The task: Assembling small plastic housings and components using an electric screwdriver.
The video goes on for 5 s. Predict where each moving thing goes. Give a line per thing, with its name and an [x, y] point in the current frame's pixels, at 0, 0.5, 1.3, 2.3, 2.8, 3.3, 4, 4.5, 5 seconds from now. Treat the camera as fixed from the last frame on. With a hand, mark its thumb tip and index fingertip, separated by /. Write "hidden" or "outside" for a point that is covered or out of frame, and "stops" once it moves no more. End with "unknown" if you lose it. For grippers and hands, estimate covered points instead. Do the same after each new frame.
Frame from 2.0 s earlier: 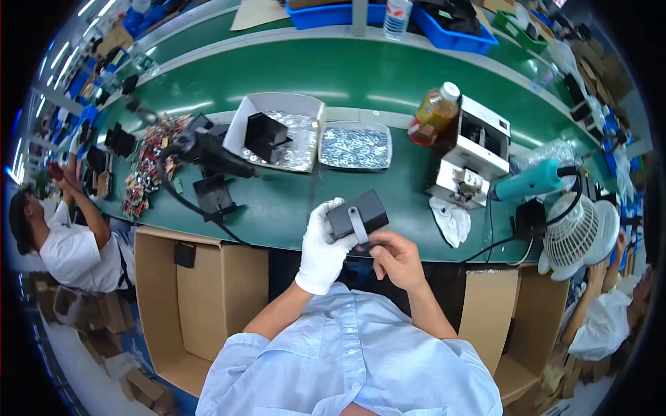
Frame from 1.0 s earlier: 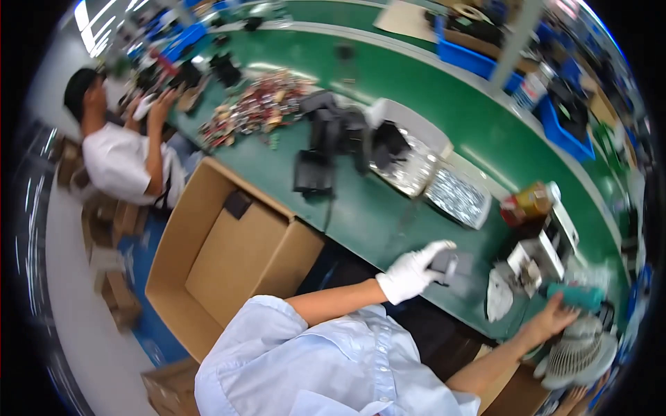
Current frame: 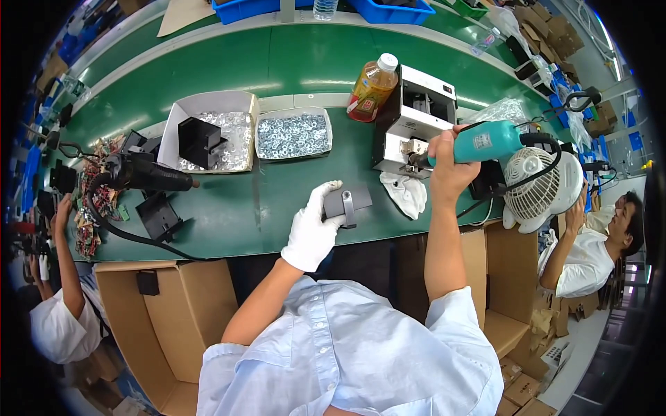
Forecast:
teal electric screwdriver: [479, 142] [486, 163] [445, 155] [425, 154] [487, 167] [484, 142] stops
black plastic housing with handle: [348, 203] [356, 202] [361, 201] [361, 198] [357, 178] [337, 221] [167, 310] [163, 280] [163, 280]
left hand: [339, 220]/[335, 185] [343, 218]/[340, 184] [345, 219]/[342, 185] [346, 215]/[343, 181] [338, 211]/[320, 179] [306, 263]/[290, 225] [135, 314]/[127, 311] [131, 277]/[122, 280] [152, 227]/[139, 228]
right hand: [444, 134]/[457, 127] [446, 152]/[463, 132] [393, 154]/[411, 124] [368, 160]/[388, 136] [461, 166]/[488, 164] [335, 264]/[338, 218] [337, 206]/[334, 192] [336, 210]/[334, 198] [332, 215]/[330, 203]

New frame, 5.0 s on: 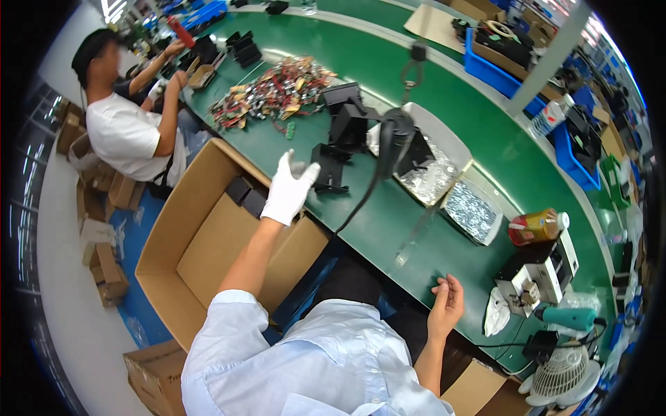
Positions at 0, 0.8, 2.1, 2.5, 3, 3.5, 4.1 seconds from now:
teal electric screwdriver: [568, 317] [568, 317] [568, 317] [568, 320] [566, 317] [564, 328] [557, 310]
black plastic housing with handle: [330, 168] [408, 291] [449, 279] [445, 276] [455, 282] [464, 285] [465, 286]
left hand: [310, 169]/[292, 156] [407, 284]/[418, 266] [430, 287]/[438, 252] [438, 285]/[444, 252] [447, 293]/[454, 262] [453, 296]/[463, 267] [454, 296]/[467, 267]
right hand: [445, 287]/[449, 277] [427, 304]/[442, 275] [454, 308]/[467, 298] [555, 309]/[572, 308] [559, 297]/[569, 296] [558, 308]/[569, 305] [535, 287]/[552, 276]

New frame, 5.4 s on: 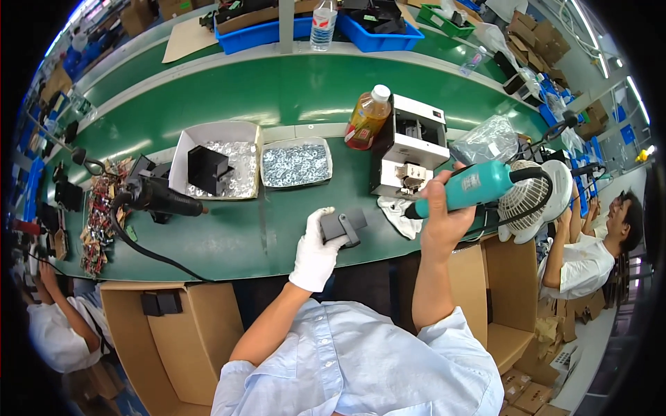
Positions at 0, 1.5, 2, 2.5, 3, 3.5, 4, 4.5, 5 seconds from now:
teal electric screwdriver: [470, 187] [460, 159] stops
black plastic housing with handle: [343, 226] [181, 313] [182, 299] stops
black plastic housing with handle: hidden [159, 184] [159, 184] [149, 186] [190, 356] [327, 243] [328, 238] stops
left hand: [345, 241]/[330, 211] [153, 312]/[149, 312] [137, 297]/[128, 299] [144, 198]/[125, 185] [169, 332]/[156, 325] [323, 267]/[305, 220] [332, 258]/[315, 224] [333, 260]/[321, 224] [334, 254]/[316, 225]
right hand: [426, 185]/[454, 166] [355, 220]/[352, 209] [352, 221]/[349, 212] [350, 225]/[347, 216] [323, 276]/[312, 247] [337, 258]/[337, 232] [341, 251]/[339, 232] [342, 257]/[341, 237] [432, 190]/[471, 172]

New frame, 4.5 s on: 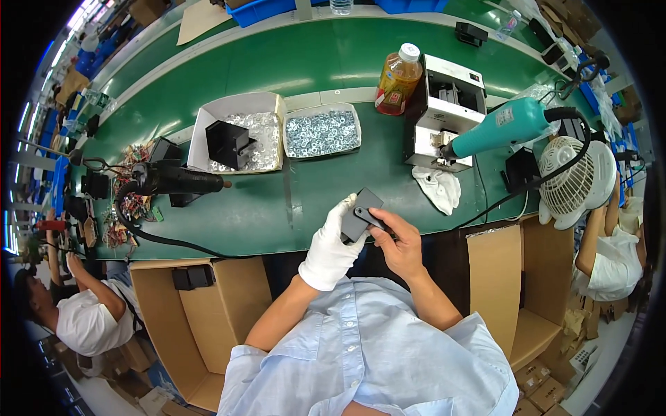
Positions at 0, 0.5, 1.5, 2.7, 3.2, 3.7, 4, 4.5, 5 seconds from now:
teal electric screwdriver: [503, 127] [503, 127] [511, 135] [484, 171] [486, 170] [506, 171] [533, 181] [554, 198] [546, 228]
black plastic housing with handle: [361, 214] [359, 210] [380, 206] [394, 206] [393, 207] [391, 205] [394, 199] [396, 191] [396, 191]
black plastic housing with handle: [470, 34] [470, 34] [470, 34] [470, 34] [470, 34] [470, 34] [470, 34] [470, 34] [294, 16]
left hand: [363, 235]/[349, 197] [364, 229]/[345, 197] [382, 222]/[367, 189] [395, 224]/[381, 189] [395, 225]/[380, 190] [394, 222]/[376, 177] [387, 212]/[376, 170] [345, 53]/[327, 25] [299, 35]/[299, 24]
right hand: [372, 233]/[371, 212] [471, 164]/[515, 146] [475, 130]/[492, 116] [425, 172]/[446, 134] [428, 172]/[449, 133] [454, 164]/[475, 125] [489, 169]/[510, 133] [515, 194]/[531, 165] [504, 222]/[526, 206]

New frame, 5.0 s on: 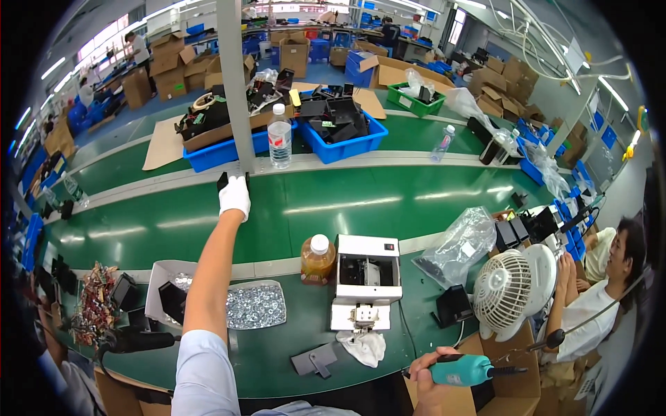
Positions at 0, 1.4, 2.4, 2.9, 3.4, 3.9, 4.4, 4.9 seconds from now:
teal electric screwdriver: [459, 370] outside [385, 349] [375, 338] [376, 341] [364, 334] [378, 321] [378, 321]
black plastic housing with handle: [314, 360] [314, 360] [325, 355] [324, 357] [324, 358] [320, 356] [286, 379] [260, 414]
black plastic housing with handle: [231, 183] [258, 303] stops
left hand: [241, 191]/[242, 177] [328, 407]/[325, 402] [326, 366]/[313, 342] [326, 366]/[313, 342] [326, 366]/[314, 342] [324, 365]/[313, 341] [291, 384]/[274, 354] [260, 415]/[257, 384]
right hand: [417, 373]/[441, 352] outside/[393, 390] [341, 344]/[356, 317] [333, 336]/[348, 309] [331, 337]/[346, 314] [323, 337]/[337, 315] [342, 391]/[393, 353] [295, 415]/[284, 389]

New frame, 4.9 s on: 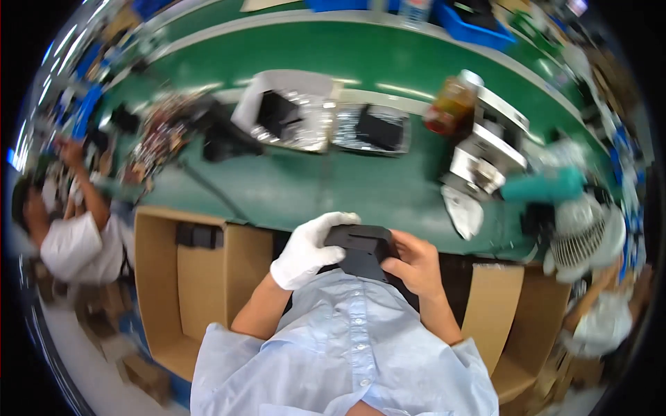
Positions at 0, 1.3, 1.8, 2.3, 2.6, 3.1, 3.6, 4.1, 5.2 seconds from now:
black plastic housing with handle: [361, 250] [230, 256] [235, 247] [233, 244] [218, 238] [218, 238] [218, 238] hidden hidden
black plastic housing with handle: [216, 100] [216, 100] [216, 100] [216, 100] [216, 100] [216, 100] [199, 104] [247, 240] [392, 215]
left hand: [348, 258]/[354, 219] [230, 245]/[233, 239] [243, 252]/[236, 249] [236, 248]/[233, 248] [218, 245]/[214, 244] [203, 130]/[188, 112] [187, 107]/[179, 94] [222, 258]/[225, 250] [394, 227]/[382, 187]
right hand: [383, 270]/[383, 233] [416, 203]/[416, 195] [417, 200]/[418, 194] unknown

